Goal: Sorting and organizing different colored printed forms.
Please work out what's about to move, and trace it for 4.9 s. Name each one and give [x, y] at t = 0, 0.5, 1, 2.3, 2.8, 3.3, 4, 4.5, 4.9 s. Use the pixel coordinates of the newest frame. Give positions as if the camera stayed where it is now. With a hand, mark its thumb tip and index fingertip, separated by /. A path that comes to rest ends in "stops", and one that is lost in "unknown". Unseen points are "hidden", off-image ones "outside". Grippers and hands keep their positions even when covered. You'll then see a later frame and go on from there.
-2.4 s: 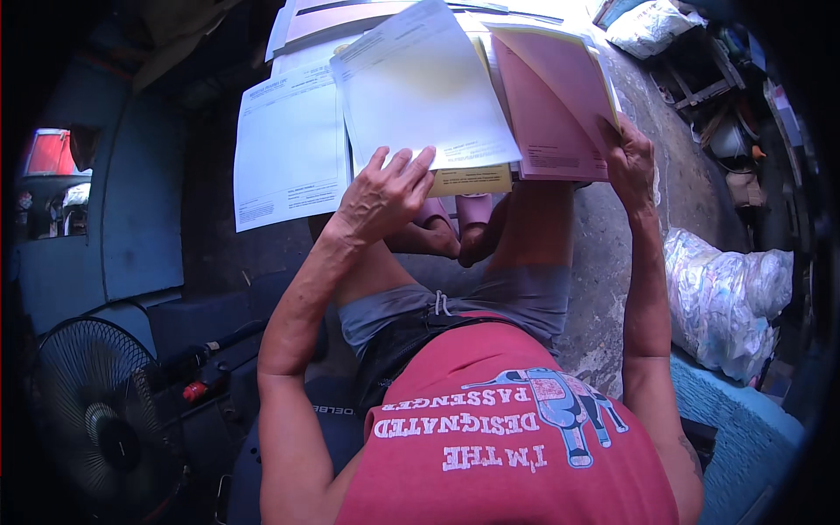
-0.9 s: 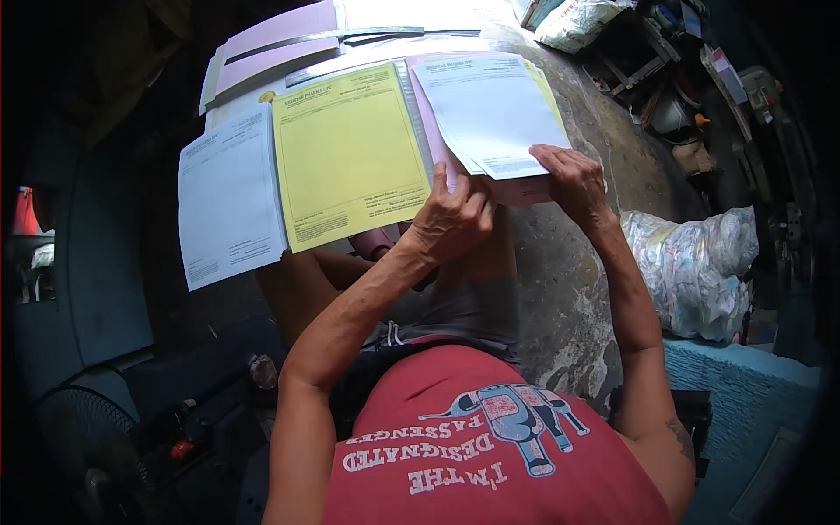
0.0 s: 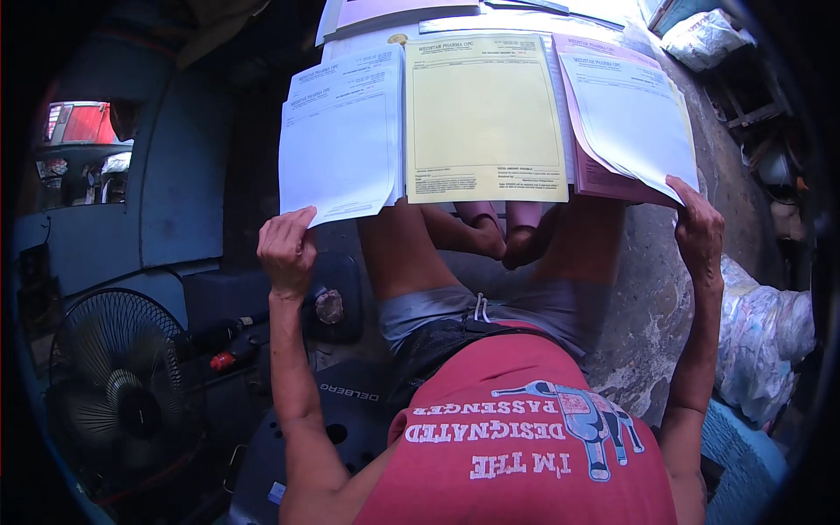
bundle of collated colored forms: [630, 125] [640, 109] [544, 46] [587, 93] [623, 125] [620, 120] [635, 97] [485, 63] [472, 102]
white printed form: [336, 151] [408, 98] [481, 113] hidden hidden hidden hidden hidden hidden
white printed form: hidden [339, 134] [339, 134] [339, 134] [339, 134] [339, 149] [442, 86] [469, 130] hidden
left hand: [304, 227]/[312, 204] [436, 154]/[477, 131] [466, 199]/[481, 182] [598, 204]/[605, 178] [598, 204]/[606, 193] [325, 230]/[324, 199] [448, 183]/[462, 170] [463, 217]/[470, 207] [446, 201]/[452, 190]
right hand: [686, 201]/[672, 177] [688, 168]/[675, 142] [621, 90]/[608, 72] [658, 141]/[648, 127] [648, 217]/[652, 189] [673, 200]/[660, 179] [676, 148]/[667, 138] [566, 98]/[564, 95] [503, 155]/[510, 152]

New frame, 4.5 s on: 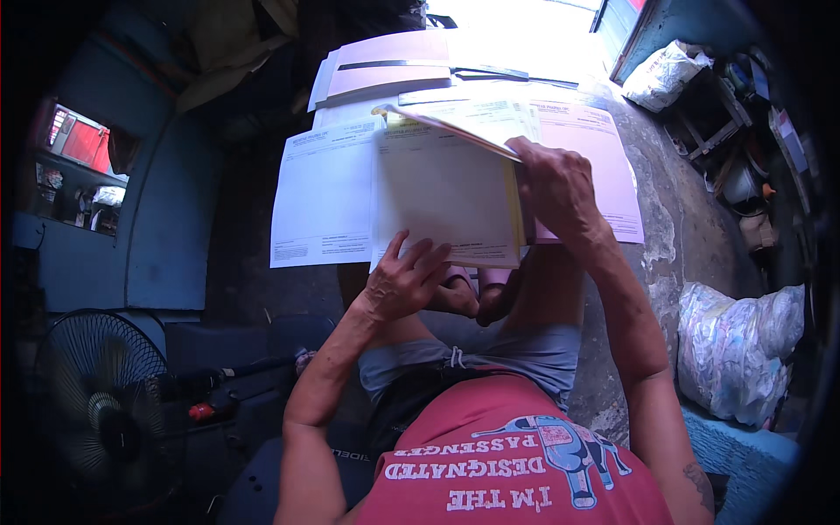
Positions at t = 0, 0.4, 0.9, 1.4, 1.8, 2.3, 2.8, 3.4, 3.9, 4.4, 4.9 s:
bundle of collated colored forms: [453, 134] [442, 169] [434, 167] [574, 155] [582, 180] [580, 175] [594, 166] [500, 112] [450, 170] [448, 171] [445, 159]
white printed form: [322, 194] [322, 194] [322, 194] [322, 194] [322, 194] [322, 207] [360, 167] [449, 196] hidden hidden hidden
left hand: [435, 273]/[441, 264] [420, 258]/[426, 248] [520, 298]/[530, 276] [559, 254]/[561, 238] [549, 256]/[551, 236] [301, 284]/[302, 263] [390, 225]/[412, 202] [431, 270]/[431, 258] [423, 259]/[437, 244] [428, 250]/[425, 245] [491, 285]/[492, 269]
right hand: [521, 159]/[520, 157] [469, 215]/[476, 212] [464, 189]/[468, 180] [622, 198]/[611, 188] [618, 249]/[611, 230] [630, 242]/[613, 222] [632, 206]/[628, 195] [557, 158]/[550, 141] [492, 218]/[484, 206] [474, 237]/[477, 220] [469, 194]/[469, 185]

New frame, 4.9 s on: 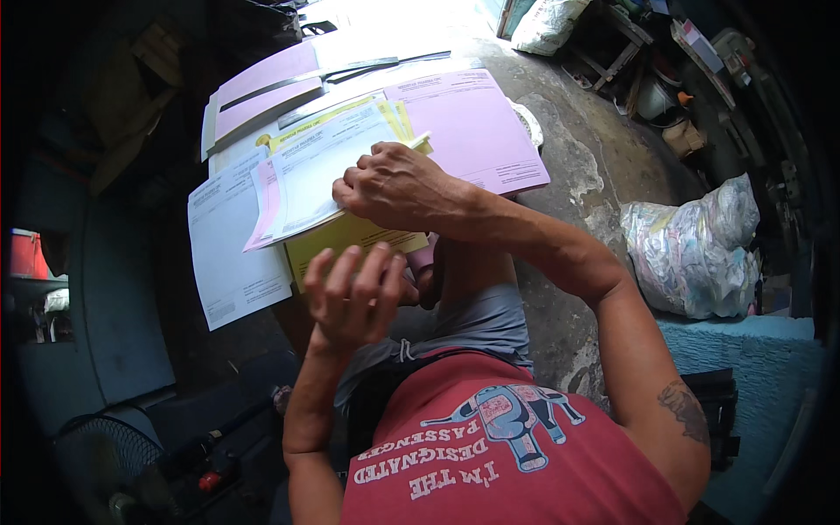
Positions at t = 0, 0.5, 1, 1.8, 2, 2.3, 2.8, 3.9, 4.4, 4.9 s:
bundle of collated colored forms: [328, 168] [463, 112] [477, 139] [479, 129] [479, 129] [480, 131] [486, 116] [342, 174] [342, 171] [418, 108]
white printed form: [234, 249] [234, 249] [234, 249] [238, 240] [237, 243] [229, 250] [274, 189] hidden hidden hidden
left hand: [399, 274]/[395, 258] [470, 211]/[470, 184] [461, 203]/[453, 194] [234, 314]/[232, 306] [239, 308]/[237, 304] [208, 292]/[208, 289] [320, 240]/[326, 219] [351, 264]/[351, 255] [347, 255]/[349, 237] [475, 225]/[477, 189]
right hand: [359, 193]/[358, 185] [515, 137]/[503, 129] [520, 196]/[513, 176] [542, 180]/[521, 167] [541, 179]/[521, 166] [546, 176]/[522, 161] [550, 149]/[529, 132] [377, 202]/[378, 202] [376, 219]/[376, 209] [463, 116]/[451, 107]

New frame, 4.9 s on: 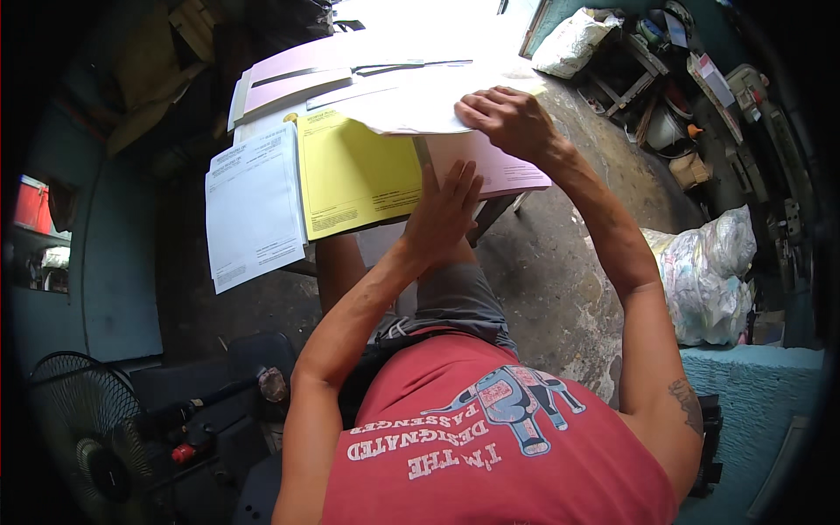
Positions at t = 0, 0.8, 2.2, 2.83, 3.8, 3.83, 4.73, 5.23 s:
bundle of collated colored forms: [433, 102] [474, 132] [363, 104] [354, 146] [478, 139] [482, 139] [486, 122] [488, 92]
white printed form: [255, 207] [255, 207] [352, 174] hidden hidden hidden hidden hidden
white printed form: hidden hidden [250, 204] [250, 204] [250, 204] [250, 204] [265, 178] [362, 159]
left hand: [474, 216]/[479, 182] [397, 234]/[392, 207] [359, 240]/[357, 236] [356, 212]/[356, 199] [458, 201]/[460, 190] [448, 203]/[448, 189] [282, 223]/[294, 191] [357, 237]/[357, 225]
right hand: [473, 113]/[462, 105] [526, 186]/[510, 172] [426, 119]/[415, 111] [379, 194]/[382, 184] [520, 189]/[503, 172] [521, 187]/[504, 170] [541, 155]/[530, 144] [523, 114]/[518, 109]

